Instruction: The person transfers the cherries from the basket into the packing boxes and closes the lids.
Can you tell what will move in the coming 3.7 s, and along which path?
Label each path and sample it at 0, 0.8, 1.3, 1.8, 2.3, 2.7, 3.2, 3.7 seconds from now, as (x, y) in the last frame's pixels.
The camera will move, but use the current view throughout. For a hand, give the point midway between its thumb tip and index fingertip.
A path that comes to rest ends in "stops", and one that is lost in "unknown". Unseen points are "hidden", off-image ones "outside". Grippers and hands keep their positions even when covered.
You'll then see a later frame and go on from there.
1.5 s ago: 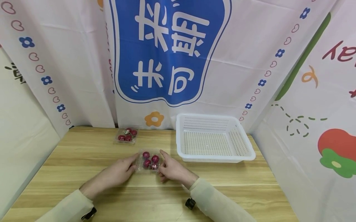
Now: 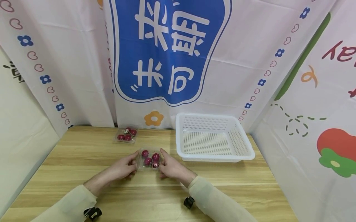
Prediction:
left hand: (134, 157) (134, 155) (134, 154) (136, 155) (135, 154) (134, 153) (136, 154) (147, 161)

